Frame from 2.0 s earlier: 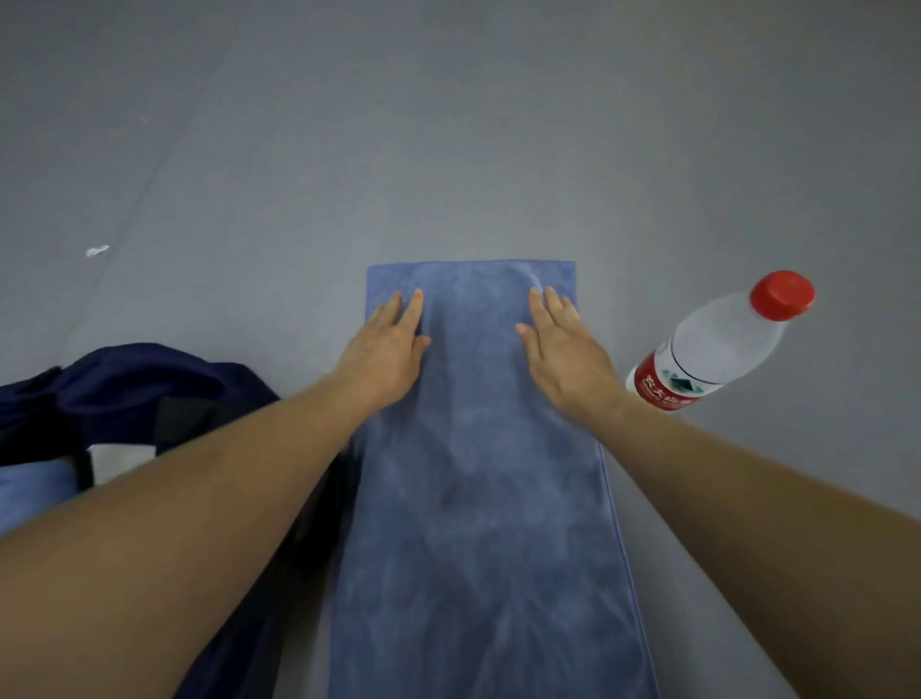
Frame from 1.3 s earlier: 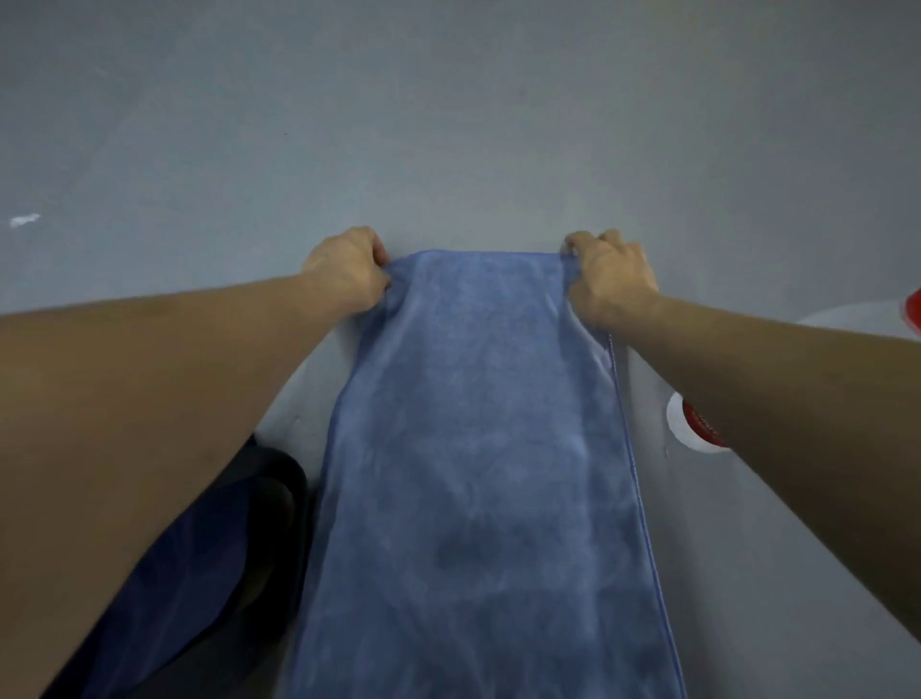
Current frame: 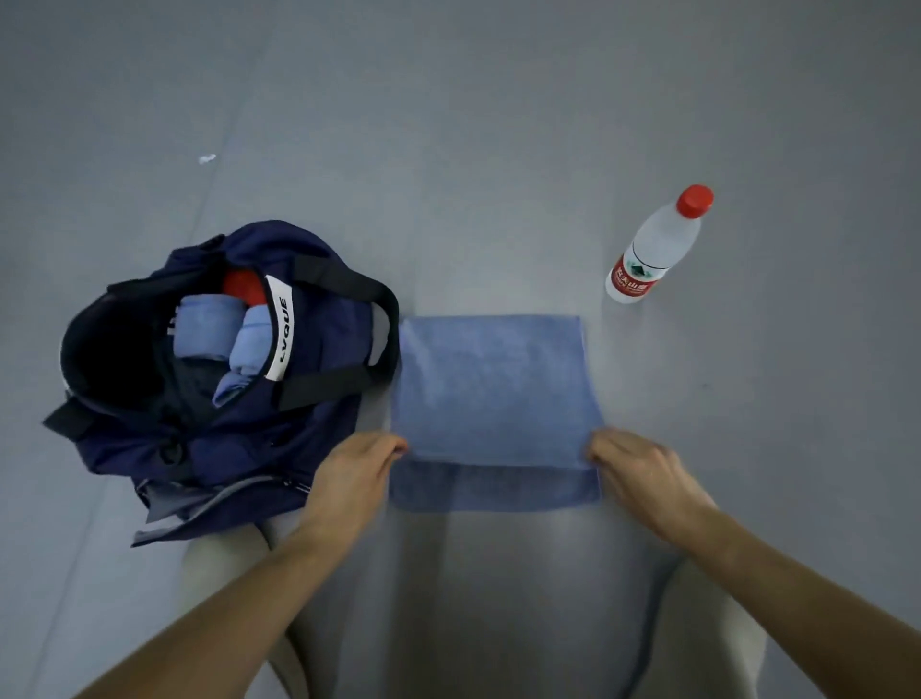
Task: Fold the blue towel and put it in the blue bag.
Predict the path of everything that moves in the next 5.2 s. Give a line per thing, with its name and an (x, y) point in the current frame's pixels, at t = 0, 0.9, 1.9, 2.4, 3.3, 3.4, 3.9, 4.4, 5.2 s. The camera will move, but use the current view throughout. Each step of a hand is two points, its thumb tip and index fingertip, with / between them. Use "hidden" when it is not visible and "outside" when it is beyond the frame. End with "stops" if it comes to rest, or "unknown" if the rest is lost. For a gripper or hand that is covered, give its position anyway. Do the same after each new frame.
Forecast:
blue towel: (495, 411) (493, 404) (503, 371) (499, 388) (502, 363) (502, 363) (507, 361) (503, 377) (508, 332)
left hand: (389, 455)/(395, 451) (480, 359)/(465, 315) (427, 275)/(424, 274) (414, 384)/(414, 388) (480, 367)/(471, 327) (478, 366)/(469, 326) (444, 321)/(448, 310) (423, 405)/(430, 387) (500, 314)/(511, 276)
right hand: (609, 470)/(598, 465) (513, 358)/(529, 316) (568, 280)/(558, 269) (586, 398)/(573, 385) (514, 375)/(520, 338) (513, 373)/(519, 336) (583, 330)/(580, 317) (589, 405)/(589, 401) (518, 417)/(522, 382)

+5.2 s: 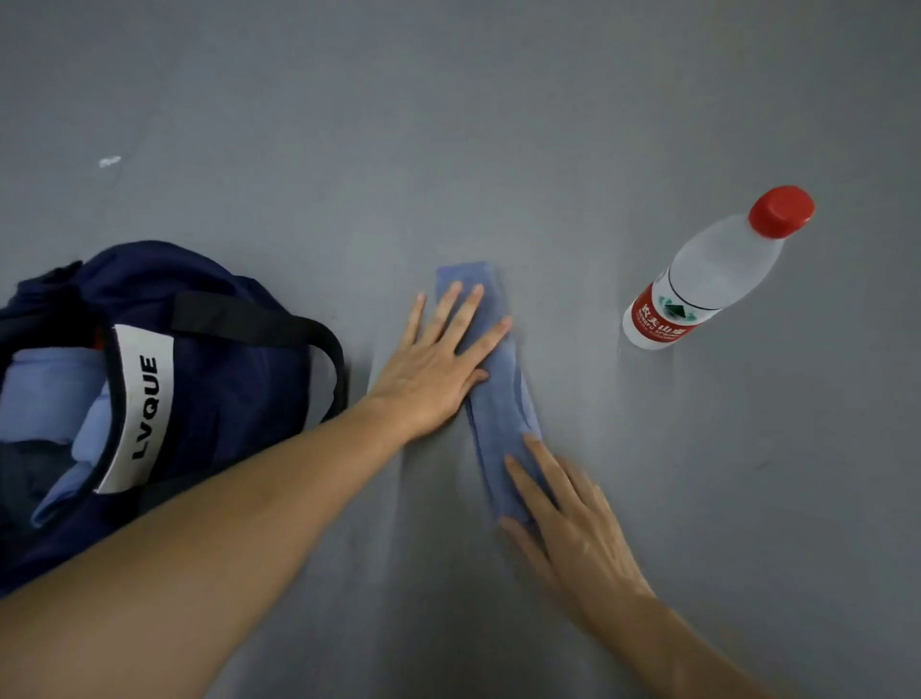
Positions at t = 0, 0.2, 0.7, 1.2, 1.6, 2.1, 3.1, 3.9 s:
blue towel: (494, 392) (495, 382) (490, 366) (485, 357) (488, 361) (495, 352) (366, 245) (139, 447)
navy blue duffel bag: (137, 418) (137, 418) (137, 418) (137, 418) (137, 418) (137, 418) (137, 418) (89, 476)
left hand: (482, 366)/(496, 314) (496, 373)/(513, 335) (479, 391)/(487, 366) (470, 378)/(466, 356) (478, 426)/(480, 369) (491, 358)/(468, 363) (306, 198)/(346, 220) outside
right hand: (509, 519)/(514, 464) (503, 546)/(479, 469) (487, 454)/(497, 460) (480, 409)/(486, 378) (491, 422)/(492, 375) (499, 363)/(514, 339) (342, 226)/(326, 243) (135, 476)/(116, 368)

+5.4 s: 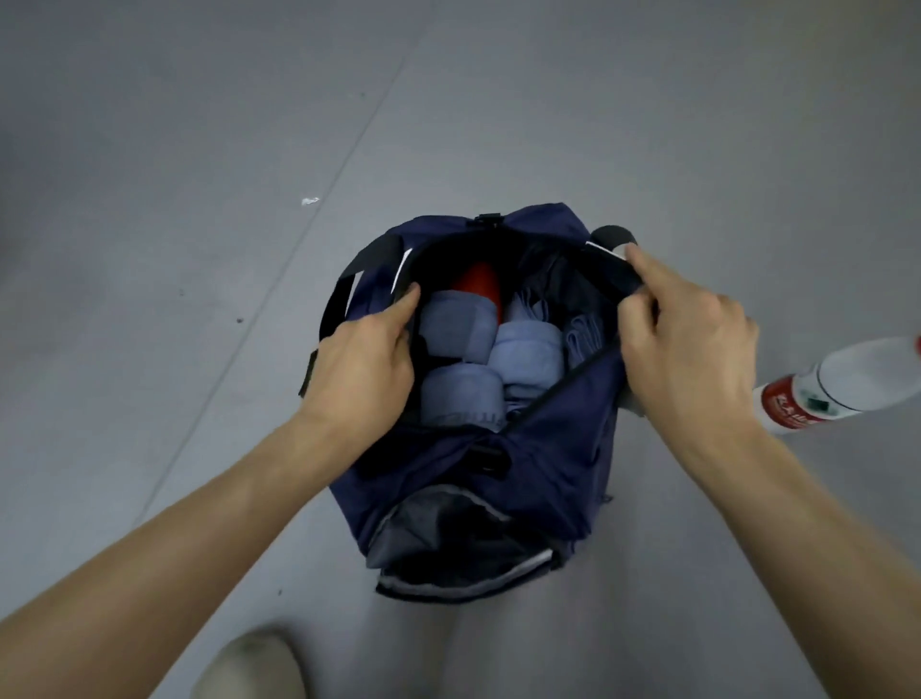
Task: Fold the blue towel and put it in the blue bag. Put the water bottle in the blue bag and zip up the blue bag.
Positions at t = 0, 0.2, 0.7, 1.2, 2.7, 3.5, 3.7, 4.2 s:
navy blue duffel bag: (475, 389) (562, 369) (601, 362) (601, 362) (601, 362) (599, 354) (605, 358) (624, 352)
water bottle with red cap: (843, 383) (843, 383) (843, 383) (843, 383) (879, 399) (749, 479) (736, 498) (666, 481)
left hand: (394, 324)/(417, 272) (494, 281)/(511, 235) (643, 340)/(632, 275) outside (573, 426)/(590, 353) (590, 463)/(591, 447) (610, 455)/(615, 444) (642, 390)/(650, 385)
right hand: (651, 297)/(633, 243) (767, 259)/(744, 216) (790, 367)/(797, 290) outside outside (758, 500)/(817, 448) (739, 521)/(799, 452) (657, 504)/(713, 443)

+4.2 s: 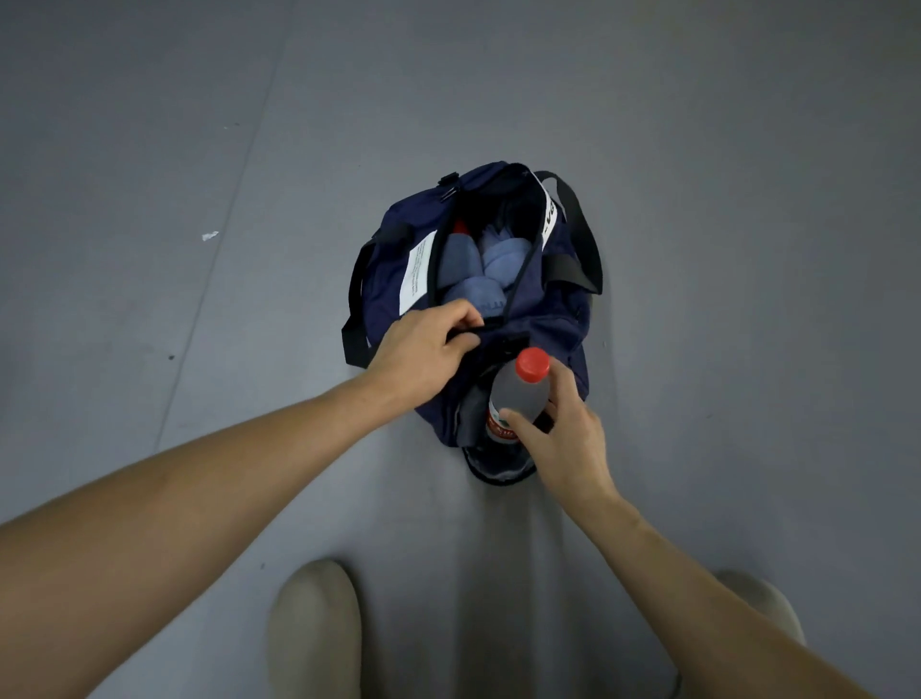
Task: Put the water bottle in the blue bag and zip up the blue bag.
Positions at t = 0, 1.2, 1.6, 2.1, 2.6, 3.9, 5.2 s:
navy blue duffel bag: (475, 310) (471, 280) (467, 297) (464, 292) (477, 302) (486, 358) (486, 405)
left hand: (475, 335)/(481, 330) (491, 285)/(501, 281) (504, 332)/(502, 302) (489, 300)/(491, 293) (490, 328)/(496, 299) (545, 451)/(540, 429) (462, 285)/(465, 265)
right hand: (502, 413)/(531, 361) (504, 348)/(515, 330) (507, 384)/(521, 367) (505, 374)/(514, 357) (587, 379)/(575, 361) (562, 317)/(543, 289) (495, 291)/(488, 268)

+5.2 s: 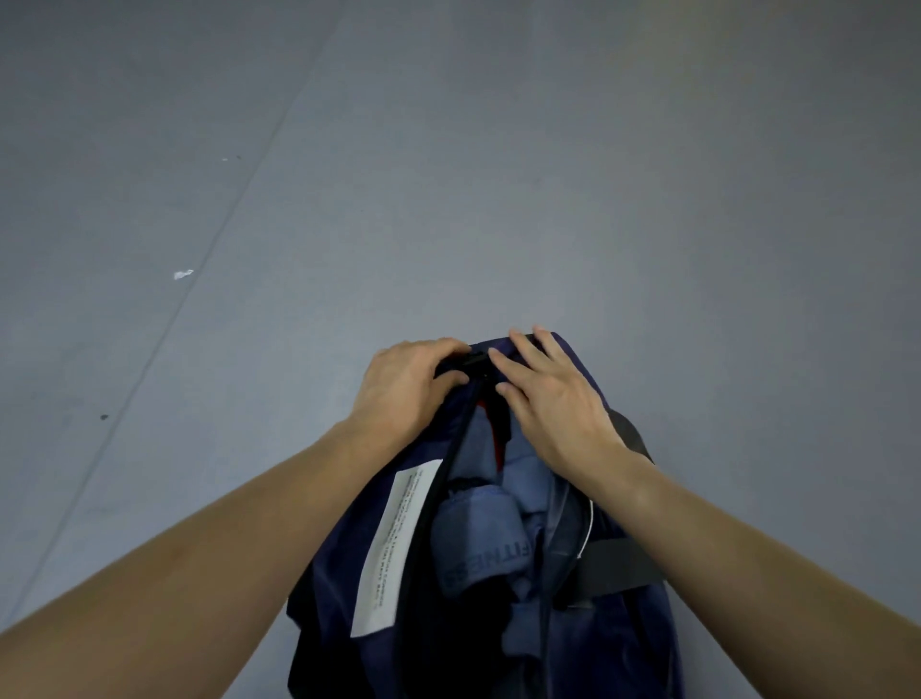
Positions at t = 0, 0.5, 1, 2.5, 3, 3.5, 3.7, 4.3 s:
navy blue duffel bag: (482, 533) (483, 529) (477, 531) (491, 557) (498, 615) (501, 650) (501, 650) (510, 596)
left hand: (464, 370)/(469, 345) (450, 339)/(461, 341) (430, 349)/(453, 325) (439, 459)/(479, 452) (408, 587)/(444, 552) outside outside outside
right hand: (505, 384)/(499, 352) (490, 364)/(479, 341) (468, 364)/(467, 349) (495, 497)/(486, 488) (541, 692)/(529, 678) outside outside outside

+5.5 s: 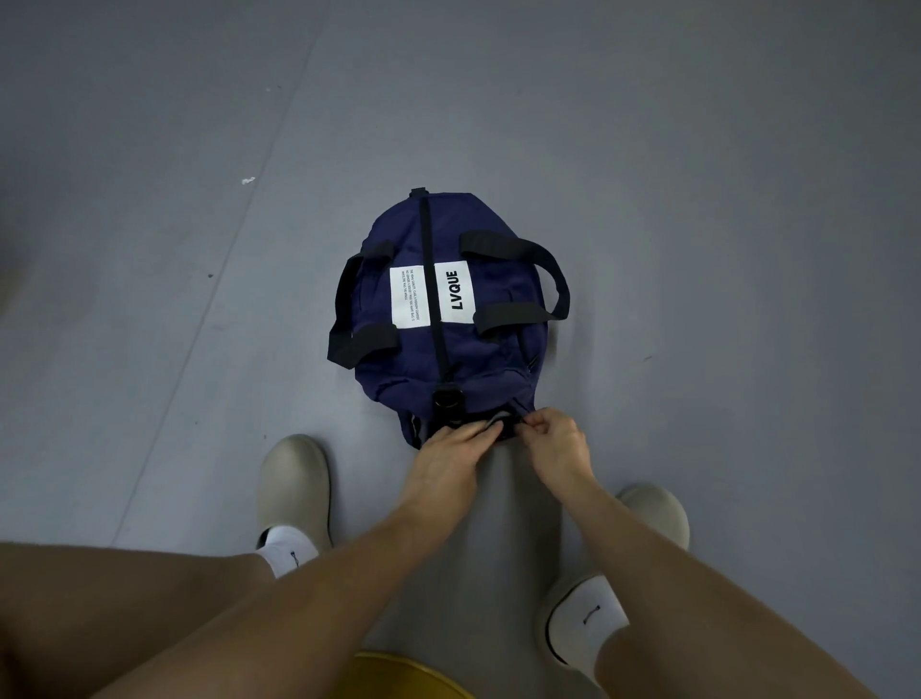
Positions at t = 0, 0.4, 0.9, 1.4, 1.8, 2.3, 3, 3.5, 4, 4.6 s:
left hand: (457, 465)/(496, 420) (496, 443)/(499, 408) (505, 418)/(501, 418) (480, 417)/(483, 424) (439, 426)/(447, 433) (437, 429)/(445, 430) (434, 421)/(434, 441) (382, 445)/(376, 477) (383, 442)/(380, 478) (461, 420)/(455, 445)
right hand: (516, 426)/(520, 425) (509, 410)/(507, 416) (511, 411)/(497, 407) (502, 415)/(501, 400) (514, 406)/(515, 405) (471, 429)/(472, 413) (476, 422)/(480, 415) (474, 425)/(476, 413) (464, 411)/(467, 407) (505, 347)/(498, 342)

